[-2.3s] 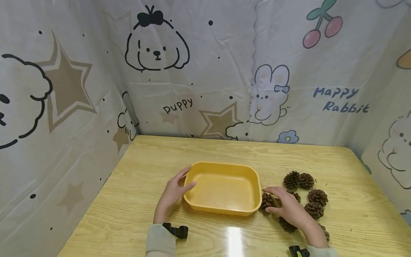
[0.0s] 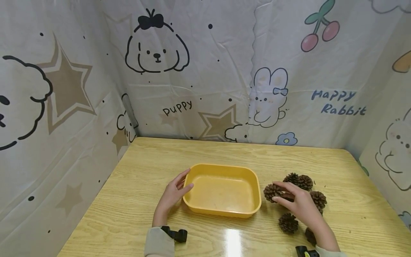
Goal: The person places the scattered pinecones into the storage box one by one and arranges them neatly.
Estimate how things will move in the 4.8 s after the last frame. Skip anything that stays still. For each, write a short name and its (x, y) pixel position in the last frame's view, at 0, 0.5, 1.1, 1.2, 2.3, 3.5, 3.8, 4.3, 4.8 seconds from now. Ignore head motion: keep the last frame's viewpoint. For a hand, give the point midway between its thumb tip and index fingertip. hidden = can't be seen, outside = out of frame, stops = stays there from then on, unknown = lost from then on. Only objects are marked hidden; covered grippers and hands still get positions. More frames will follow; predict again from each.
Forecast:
small brown pinecone: (272, 193) (270, 191) (264, 187) (263, 186) (241, 181) (218, 180) (213, 181) (206, 181) (203, 181)
right hand: (270, 187) (268, 186) (262, 182) (261, 182) (240, 177) (217, 177) (211, 177) (205, 178) (201, 179)

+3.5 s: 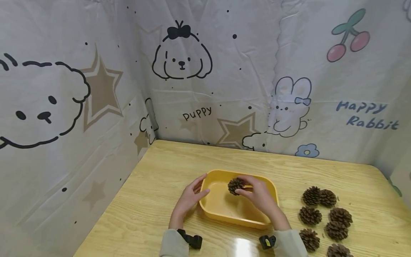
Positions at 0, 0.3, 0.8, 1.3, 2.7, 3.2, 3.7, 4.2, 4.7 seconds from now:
small brown pinecone: (236, 186) (230, 187) (223, 186) (220, 187) (217, 188) stops
right hand: (235, 183) (229, 183) (222, 183) (218, 184) (224, 183) (234, 184) (247, 189) (268, 199) (289, 209)

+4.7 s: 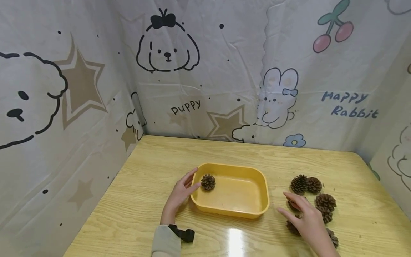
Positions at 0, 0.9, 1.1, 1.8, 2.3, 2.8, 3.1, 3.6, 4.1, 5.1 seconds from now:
round brown pinecone: (293, 226) (293, 226) (296, 224) (298, 223) (297, 217) (294, 208) (287, 203) (275, 197) (261, 188) (237, 182)
right hand: (278, 199) (289, 215) (289, 217) (290, 216) (291, 210) (288, 202) (283, 197) (270, 191) (257, 184) (234, 178)

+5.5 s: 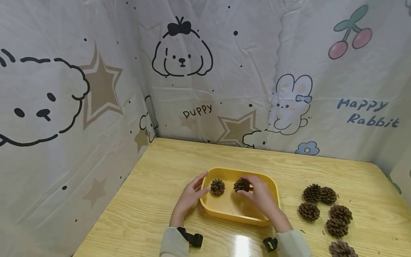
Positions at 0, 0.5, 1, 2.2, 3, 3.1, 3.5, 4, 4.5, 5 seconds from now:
round brown pinecone: (242, 186) (237, 187) (233, 189) stops
right hand: (238, 183) (232, 184) (229, 186) (231, 182) (250, 184) (255, 185) (279, 187) (299, 193) (305, 200) (304, 205)

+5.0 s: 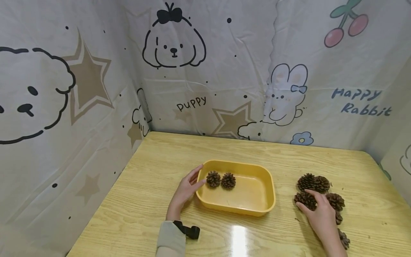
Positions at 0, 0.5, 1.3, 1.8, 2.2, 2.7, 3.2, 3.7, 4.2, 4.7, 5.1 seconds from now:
dark brown pinecone: (305, 201) (306, 201) (299, 191) (288, 184) (272, 180) (259, 179) (250, 180) (244, 182) stops
right hand: (298, 195) (299, 194) (293, 185) (282, 179) (267, 177) (253, 176) (244, 176) (238, 179) (235, 178) stops

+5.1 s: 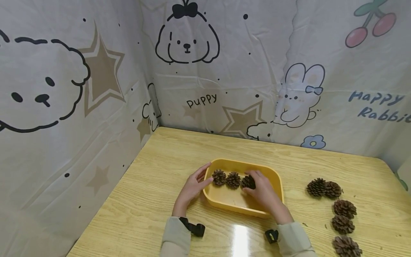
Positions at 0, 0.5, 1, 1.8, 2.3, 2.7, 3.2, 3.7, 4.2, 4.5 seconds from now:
large brown pinecone: (347, 247) (347, 247) (347, 247) (347, 247) (347, 247) (347, 247) (347, 247) (348, 246) (342, 233) (336, 222)
right hand: (242, 178) (251, 176) (269, 180) (302, 193) (321, 207) (338, 224) (340, 234) (339, 232) (334, 223) (326, 214)

